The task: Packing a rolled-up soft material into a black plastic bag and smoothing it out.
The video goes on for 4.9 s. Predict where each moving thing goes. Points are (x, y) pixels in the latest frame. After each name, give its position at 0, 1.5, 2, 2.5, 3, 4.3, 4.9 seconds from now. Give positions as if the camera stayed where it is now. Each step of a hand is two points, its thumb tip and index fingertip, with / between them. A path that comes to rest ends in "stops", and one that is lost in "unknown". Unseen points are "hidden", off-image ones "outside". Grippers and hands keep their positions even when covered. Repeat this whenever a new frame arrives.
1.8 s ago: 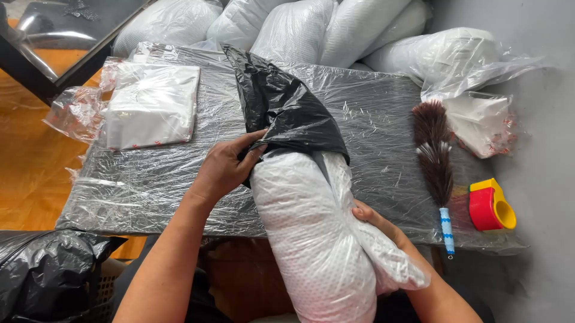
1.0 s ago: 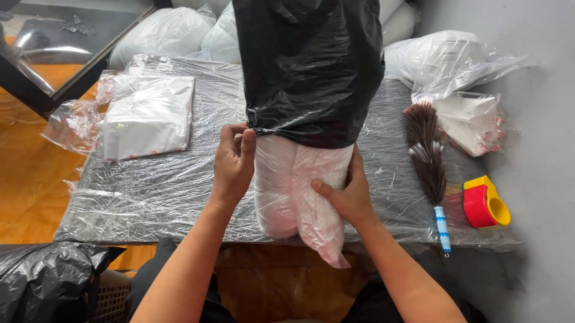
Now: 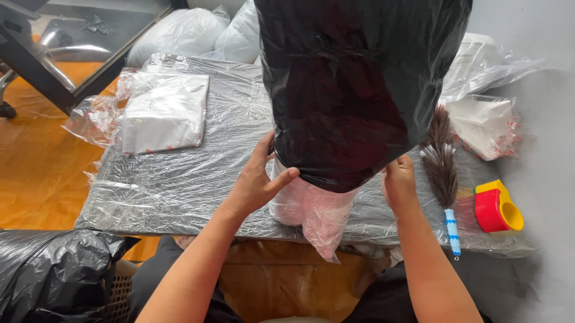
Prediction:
white rolled soft bundle in clear plastic: (314, 206) (319, 233) (323, 237) (321, 234) (313, 210) (311, 186) (305, 172)
black plastic bag: (355, 90) (378, 143) (370, 159) (361, 155) (327, 117) (314, 102) (302, 112)
left hand: (300, 172)/(277, 129) (305, 222)/(280, 149) (302, 224)/(280, 156) (302, 218)/(278, 155) (301, 177)/(268, 148) (293, 148)/(268, 151) (314, 171)/(262, 161)
right hand: (380, 152)/(372, 159) (364, 189)/(360, 190) (369, 173)/(365, 175) (362, 174)/(359, 177) (344, 183)/(345, 173) (318, 153)/(339, 141) (310, 156)/(337, 141)

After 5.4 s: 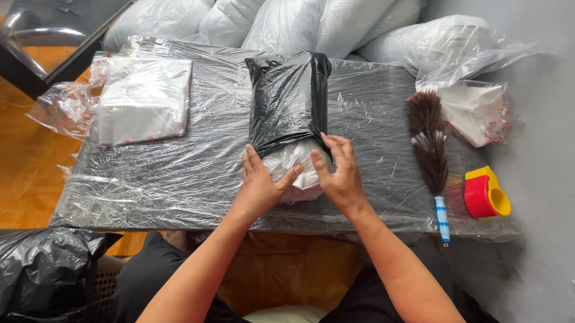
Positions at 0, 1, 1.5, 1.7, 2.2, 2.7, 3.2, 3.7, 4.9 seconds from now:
white rolled soft bundle in clear plastic: (293, 165) (291, 172) (289, 174) (289, 174) (295, 181) (294, 191) (299, 190) (295, 204) (295, 217)
black plastic bag: (288, 100) (289, 107) (291, 107) (292, 106) (290, 111) (289, 112) (281, 116) (302, 110) (313, 128)
left hand: (303, 168)/(247, 150) (299, 169)/(253, 146) (296, 170)/(253, 147) (298, 170)/(253, 139) (298, 175)/(256, 157) (303, 166)/(245, 141) (290, 171)/(240, 156) (297, 199)/(244, 141) (271, 171)/(256, 141)
right hand: (313, 154)/(319, 135) (310, 171)/(312, 166) (290, 188)/(299, 150) (293, 185)/(302, 152) (300, 181)/(304, 153) (297, 193)/(298, 160) (306, 149)/(311, 136) (301, 193)/(333, 139) (303, 198)/(313, 187)

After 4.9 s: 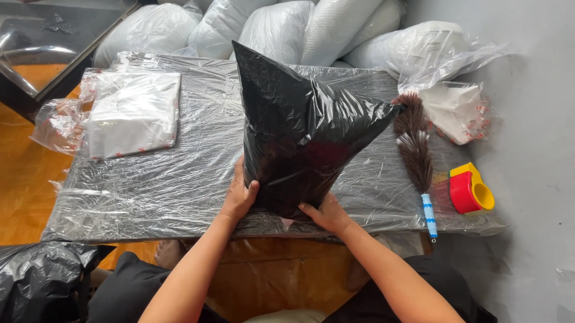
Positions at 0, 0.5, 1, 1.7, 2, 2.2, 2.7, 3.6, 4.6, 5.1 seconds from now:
white rolled soft bundle in clear plastic: (287, 222) (301, 183) (286, 167) (300, 168) (304, 172) (304, 178) (283, 187) (290, 184) (293, 180) (284, 183)
black plastic bag: (301, 135) (286, 109) (274, 112) (277, 113) (278, 113) (278, 115) (281, 120) stops
left hand: (262, 177)/(246, 149) (289, 158)/(249, 158) (300, 175)/(243, 160) (298, 176)/(294, 145) (295, 171)/(294, 150) (300, 175)/(298, 155) (275, 155)/(237, 152) (294, 163)/(239, 156) (298, 163)/(236, 154) (283, 165)/(229, 152)
right hand: (294, 202)/(304, 191) (315, 143)/(321, 140) (294, 156)/(320, 139) (303, 159)/(316, 146) (338, 127)/(341, 128) (293, 143)/(320, 141) (285, 151)/(314, 146) (284, 158)/(315, 146) (273, 188)/(318, 154) (341, 238)/(347, 210)

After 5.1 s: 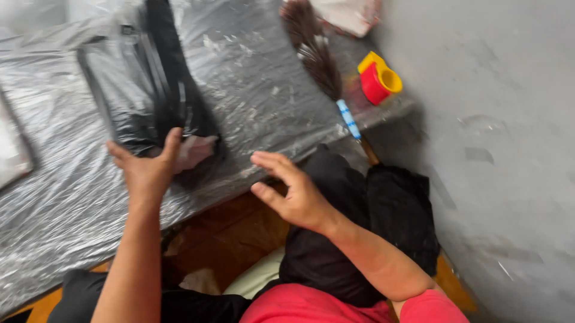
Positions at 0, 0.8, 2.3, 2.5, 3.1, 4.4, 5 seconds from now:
white rolled soft bundle in clear plastic: (193, 153) (167, 129) (188, 131) (196, 135) (202, 139) (199, 138) (181, 140)
black plastic bag: (148, 85) (176, 88) (165, 68) (153, 70) (149, 72) (132, 84) (133, 73)
black plastic bag: (402, 214) (388, 206) (385, 219) (390, 215) (392, 197) (248, 237) (225, 201)
left hand: (179, 135)/(109, 144) (152, 106)/(152, 106) (166, 112)/(111, 112) (177, 118)/(110, 121) (189, 117)/(113, 128) (187, 119)/(123, 133) (191, 118)/(114, 125)
right hand: (253, 190)/(250, 159) (368, 237)/(381, 232) (416, 181)/(413, 184) (414, 182)/(414, 179) (427, 193)/(425, 185) (247, 138)/(243, 136) (208, 131)/(199, 127)

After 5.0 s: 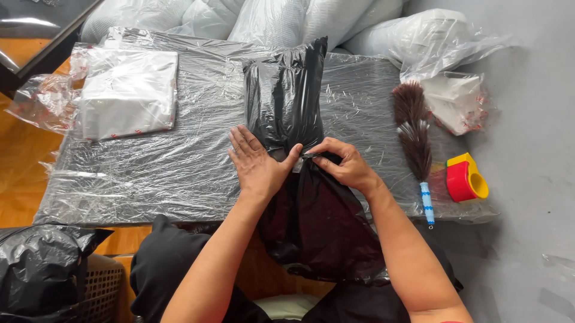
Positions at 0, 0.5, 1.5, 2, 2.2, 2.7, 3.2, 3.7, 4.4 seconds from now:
black plastic bag: (319, 224) (317, 219) (314, 219) (310, 218) (310, 218) (303, 224) (293, 212) (284, 198) (291, 191)
left hand: (304, 146)/(241, 127) (295, 150)/(304, 146) (305, 166)/(308, 150) (288, 151)/(290, 156) (288, 149)/(286, 155) (283, 160)/(275, 161) (245, 158)/(239, 165) (244, 137)/(243, 131) (263, 135)/(252, 150)
right hand: (314, 161)/(309, 155) (311, 159)/(304, 153) (310, 143)/(302, 143) (316, 140)/(313, 144) (316, 137)/(314, 142) (319, 132)/(318, 140) (318, 131)/(318, 140) (330, 124)/(329, 134) (334, 127)/(335, 140)

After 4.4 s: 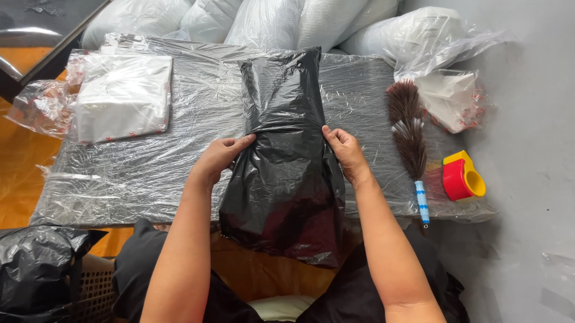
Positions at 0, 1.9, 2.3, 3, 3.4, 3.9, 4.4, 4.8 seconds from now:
white rolled soft bundle in clear plastic: hidden hidden hidden (282, 133) (279, 135) (277, 136) (279, 142) (281, 163)
black plastic bag: (282, 90) (278, 82) (276, 108) (271, 171) (266, 174) (263, 176) (262, 182) (266, 195)
black plastic bag: (283, 193) (290, 174) (292, 150) (295, 45) (292, 47) (294, 49) (293, 59) (297, 68)
left hand: (253, 138)/(243, 153) (242, 126)/(246, 137) (231, 114)/(240, 119) (220, 104)/(227, 112) (219, 103)/(226, 114) (219, 107)/(227, 118) (219, 110)/(226, 118) (220, 126)/(223, 131)
right hand: (325, 128)/(327, 141) (327, 147)/(324, 140) (343, 129)/(337, 130) (352, 116)/(355, 120) (355, 115)/(359, 120) (341, 123)/(347, 120) (353, 123)/(360, 109) (361, 137)/(361, 127)

